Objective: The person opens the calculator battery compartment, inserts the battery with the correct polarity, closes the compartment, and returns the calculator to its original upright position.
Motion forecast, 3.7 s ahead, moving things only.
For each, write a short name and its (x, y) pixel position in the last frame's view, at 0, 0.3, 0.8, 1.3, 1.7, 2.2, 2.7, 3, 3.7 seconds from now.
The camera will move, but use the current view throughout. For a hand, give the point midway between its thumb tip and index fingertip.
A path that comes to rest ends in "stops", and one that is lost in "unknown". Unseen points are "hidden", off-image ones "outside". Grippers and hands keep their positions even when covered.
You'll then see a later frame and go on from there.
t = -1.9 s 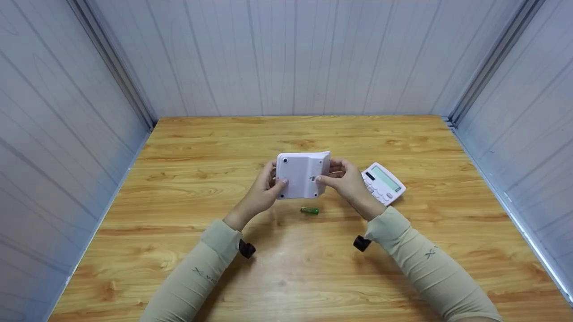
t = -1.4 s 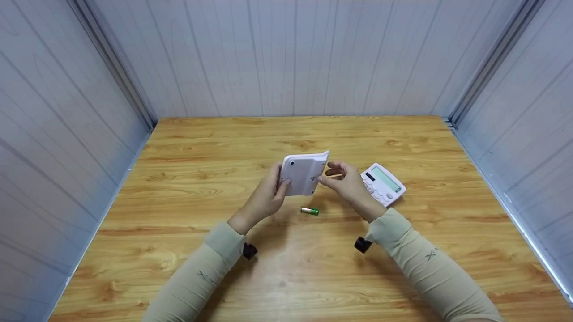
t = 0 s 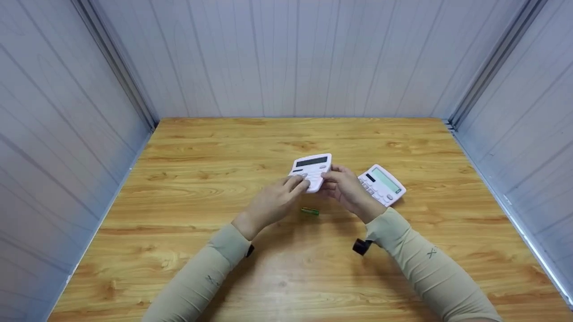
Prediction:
pale pink calculator: (310, 173) (308, 175) (304, 175) (300, 175) (291, 175) (282, 174) (275, 177) (271, 181) (269, 183)
left hand: (302, 187) (300, 186) (290, 183) (280, 183) (277, 184) (267, 185) (261, 188) (259, 191) (256, 196)
right hand: (318, 169) (321, 170) (320, 171) (316, 171) (308, 170) (298, 172) (291, 175) (288, 179) (285, 182)

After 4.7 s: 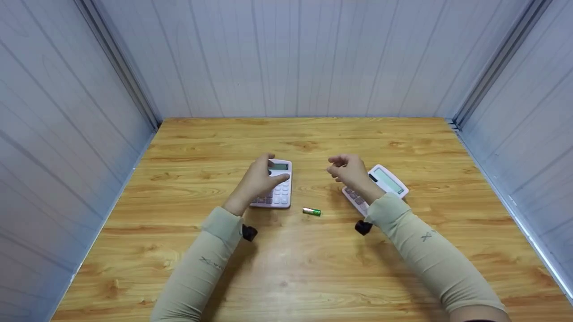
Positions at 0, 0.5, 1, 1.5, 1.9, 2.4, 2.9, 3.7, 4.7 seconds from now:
pale pink calculator: (378, 190) (378, 190) (378, 190) (378, 190) (378, 190) (378, 190) (376, 192) (375, 183) (360, 179)
left hand: (279, 164) (309, 170) (329, 175) (344, 182) (348, 185) (347, 190) (347, 194) (349, 187) (338, 178)
right hand: (325, 163) (353, 160) (376, 161) (395, 161) (401, 167) (397, 174) (389, 177) (390, 168) (374, 167)

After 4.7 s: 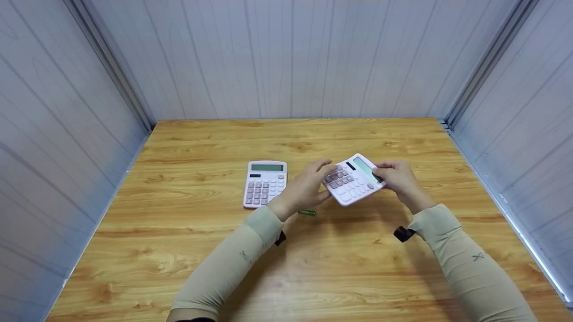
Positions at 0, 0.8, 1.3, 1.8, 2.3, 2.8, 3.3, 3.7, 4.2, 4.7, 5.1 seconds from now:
pale pink calculator: (354, 179) (343, 180) (331, 172) (324, 171) (320, 171) (318, 170) (317, 170) (315, 171) (311, 169) stops
left hand: (333, 178) (323, 180) (315, 173) (307, 170) (305, 166) (306, 166) (305, 166) (304, 164) (300, 161) (300, 161) (294, 160)
right hand: (368, 167) (354, 165) (354, 165) (349, 166) (345, 164) (338, 158) (332, 160) (330, 159) (325, 162) (324, 164) (334, 161)

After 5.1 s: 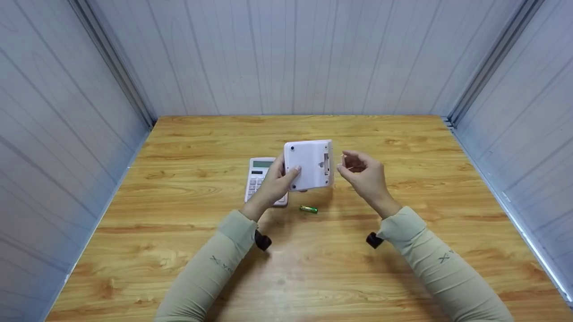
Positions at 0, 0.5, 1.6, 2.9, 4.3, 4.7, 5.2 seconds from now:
pale pink calculator: (309, 165) (305, 163) (302, 164) (291, 163) (263, 167) stops
small pink battery cover: (344, 161) (355, 164) (364, 186) hidden (367, 195) stops
left hand: (297, 157) (292, 156) (289, 155) (277, 154) (249, 159) stops
right hand: (337, 158) (349, 162) (359, 185) (354, 187) (302, 206) (301, 210) (303, 203)

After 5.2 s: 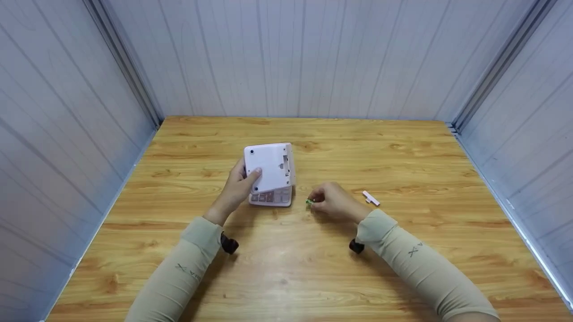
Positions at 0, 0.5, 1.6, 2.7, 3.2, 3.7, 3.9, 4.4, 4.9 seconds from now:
pale pink calculator: (269, 167) (279, 166) (305, 165) (311, 167) (312, 168) stops
green battery: (310, 203) (315, 189) (327, 166) (335, 163) (333, 166) (331, 167) stops
left hand: (255, 159) (265, 157) (292, 157) (298, 157) (300, 158) stops
right hand: (307, 204) (311, 191) (323, 166) (334, 156) stops

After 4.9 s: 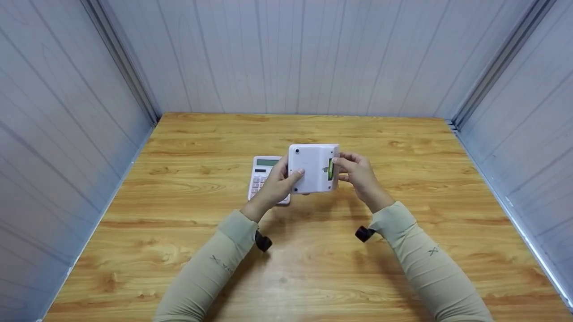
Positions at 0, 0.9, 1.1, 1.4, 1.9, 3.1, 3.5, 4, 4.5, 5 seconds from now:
small pink battery cover: hidden hidden (369, 196) (369, 196) (369, 196) (368, 193) (368, 193) (364, 190) (357, 180) (348, 173)
right hand: (331, 156) (331, 157) (335, 157) (343, 162) (355, 172) (362, 195) (361, 196) (358, 193) (351, 181) (342, 174)

